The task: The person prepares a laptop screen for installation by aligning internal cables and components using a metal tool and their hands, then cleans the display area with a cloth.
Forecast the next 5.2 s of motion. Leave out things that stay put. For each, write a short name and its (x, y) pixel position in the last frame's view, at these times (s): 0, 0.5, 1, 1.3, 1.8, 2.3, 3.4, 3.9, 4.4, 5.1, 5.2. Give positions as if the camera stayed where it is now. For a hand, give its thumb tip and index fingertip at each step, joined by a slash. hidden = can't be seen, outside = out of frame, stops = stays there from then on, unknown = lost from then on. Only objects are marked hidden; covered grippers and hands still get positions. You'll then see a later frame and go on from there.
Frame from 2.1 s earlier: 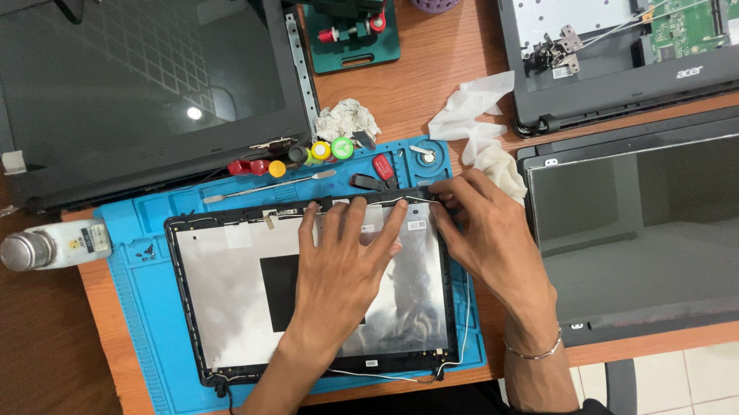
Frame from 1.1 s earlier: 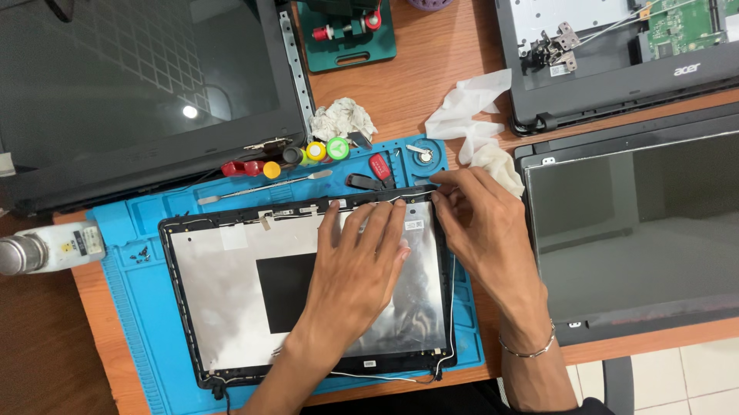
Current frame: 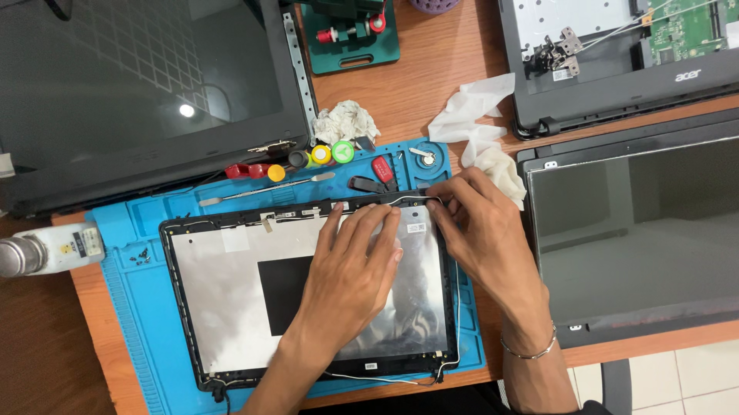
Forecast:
left hand: (399, 254)/(395, 212) (397, 253)/(395, 213) (403, 249)/(398, 207) (405, 245)/(400, 201) (407, 245)/(401, 198) (406, 244)/(409, 202) (403, 242)/(408, 197) (398, 242)/(401, 197) (396, 247)/(405, 198) (387, 248)/(398, 196) (388, 246)/(398, 195)
right hand: (428, 205)/(432, 195) (425, 200)/(430, 194) (430, 204)/(434, 196) (431, 204)/(437, 199) (429, 205)/(441, 207) (434, 216)/(441, 212) (438, 206)/(445, 199) (437, 194)/(445, 191) (437, 190)/(444, 188) (438, 194)/(445, 193) (438, 196)/(444, 195)

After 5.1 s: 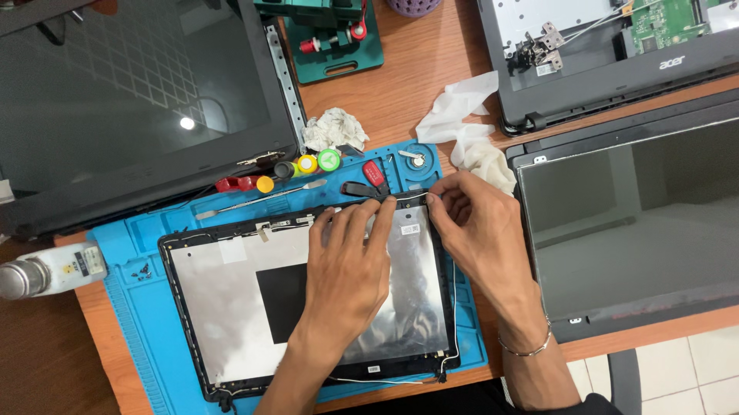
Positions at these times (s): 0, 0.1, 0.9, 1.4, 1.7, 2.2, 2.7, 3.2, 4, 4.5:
thin white antenna cable: (454, 290) (456, 291) (462, 291) (459, 290) (460, 290) (459, 290) (457, 294) (455, 294) (442, 290) (438, 290)
left hand: (383, 252)/(390, 201) (383, 251)/(390, 200) (398, 254)/(406, 203) (404, 248)/(411, 201) (406, 245)/(412, 200) (412, 245)/(413, 199) (419, 250)/(418, 198) (419, 247)/(418, 196) (413, 242)/(417, 195) (410, 240)/(417, 195)
right hand: (429, 197)/(436, 195) (429, 199)/(436, 197) (433, 210)/(444, 207) (437, 201)/(444, 197) (436, 201)/(443, 200) (434, 205)/(436, 200) (438, 228)/(434, 203) (438, 233)/(440, 213) (429, 239)/(431, 216) (426, 243)/(425, 215)

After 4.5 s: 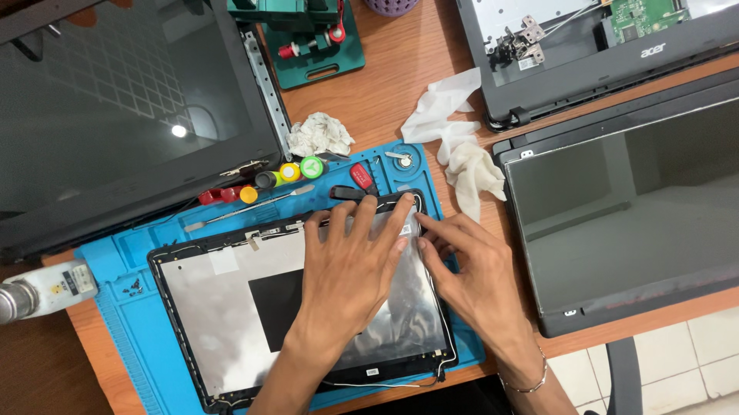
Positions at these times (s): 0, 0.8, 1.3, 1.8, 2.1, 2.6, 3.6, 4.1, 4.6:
thin white antenna cable: (434, 290) (449, 304) (451, 304) (448, 296) (448, 295) (448, 297) (441, 294) stops
left hand: (404, 242)/(409, 196) (402, 244)/(402, 196) (401, 248)/(405, 205) (402, 247)/(405, 203) (403, 246)/(406, 202) (416, 252)/(411, 199) (417, 243)/(415, 197) (399, 237)/(413, 193) (379, 241)/(415, 198)
right hand: (420, 244)/(419, 216) (421, 234)/(433, 211) (425, 230)/(433, 218) (434, 226)/(437, 210) (436, 224)/(434, 208) (428, 225)/(430, 206) (423, 234)/(428, 213) stops

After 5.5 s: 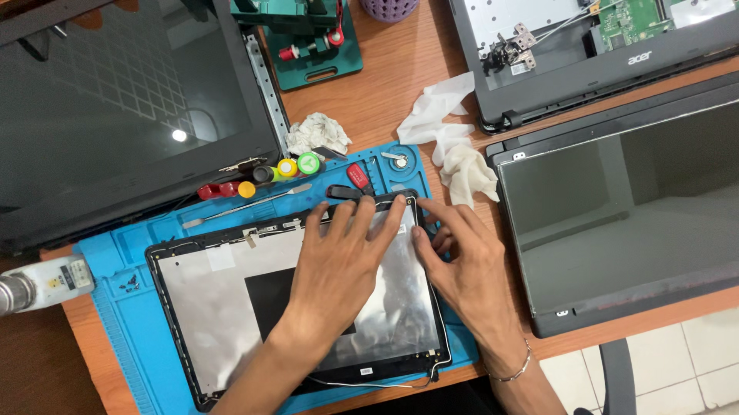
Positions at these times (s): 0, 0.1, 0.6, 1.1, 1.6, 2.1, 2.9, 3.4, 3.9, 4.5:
thin white antenna cable: (434, 293) (435, 293) (436, 292) (436, 292) (437, 294) (435, 295) (435, 294) (435, 294) (434, 294) (439, 308)
left hand: (363, 248)/(398, 197) (365, 247)/(396, 198) (357, 249)/(372, 206) (348, 245)/(364, 209) (350, 233)/(358, 210) (358, 225)/(365, 211) (352, 235)/(363, 211) (353, 238)/(364, 211) (356, 234)/(365, 210) (346, 230)/(351, 213)

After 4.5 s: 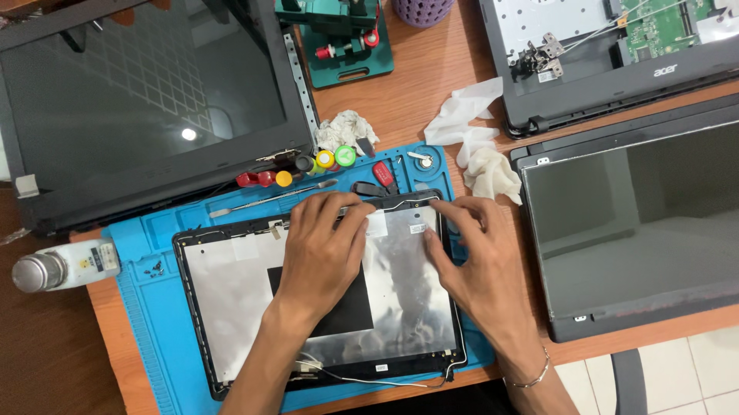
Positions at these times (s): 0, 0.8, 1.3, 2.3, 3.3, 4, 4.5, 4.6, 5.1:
thin white antenna cable: (455, 305) (455, 312) (455, 313) (453, 310) (453, 306) (451, 291) (449, 292) (449, 293) (448, 285)
left hand: (364, 227)/(370, 210) (373, 215)/(372, 210) (373, 218)/(375, 211) (374, 229)/(381, 211) (366, 240)/(375, 215) (388, 235)/(395, 203) (408, 240)/(426, 212) (409, 243)/(428, 217) (403, 250)/(424, 222)
right hand: (428, 236)/(435, 203) (411, 230)/(399, 207) (408, 229)/(398, 207) (407, 231)/(398, 211) (419, 238)/(411, 217) (438, 243)/(450, 229) (433, 259)/(457, 252) (434, 265)/(458, 260) (438, 282)/(460, 277)

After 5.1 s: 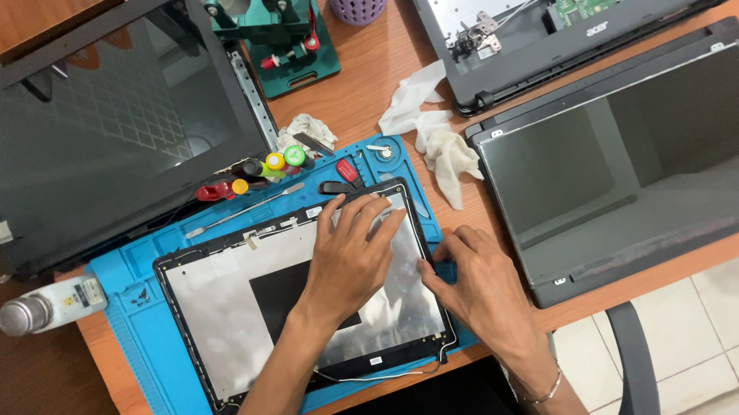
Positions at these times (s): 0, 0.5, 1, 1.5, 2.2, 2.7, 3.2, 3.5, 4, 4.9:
thin white antenna cable: (432, 271) (426, 254) (426, 256) (425, 254) (426, 241) (432, 236) (435, 236) (433, 239) (417, 244) (412, 243)
right hand: (422, 268)/(442, 261) (426, 264)/(441, 259) (424, 266)/(443, 266) (426, 265)/(441, 264) (426, 249)/(436, 245) (433, 246)/(439, 241) (434, 245)/(442, 242) (434, 248)/(441, 247) (420, 257)/(424, 248) (413, 259)/(419, 249)

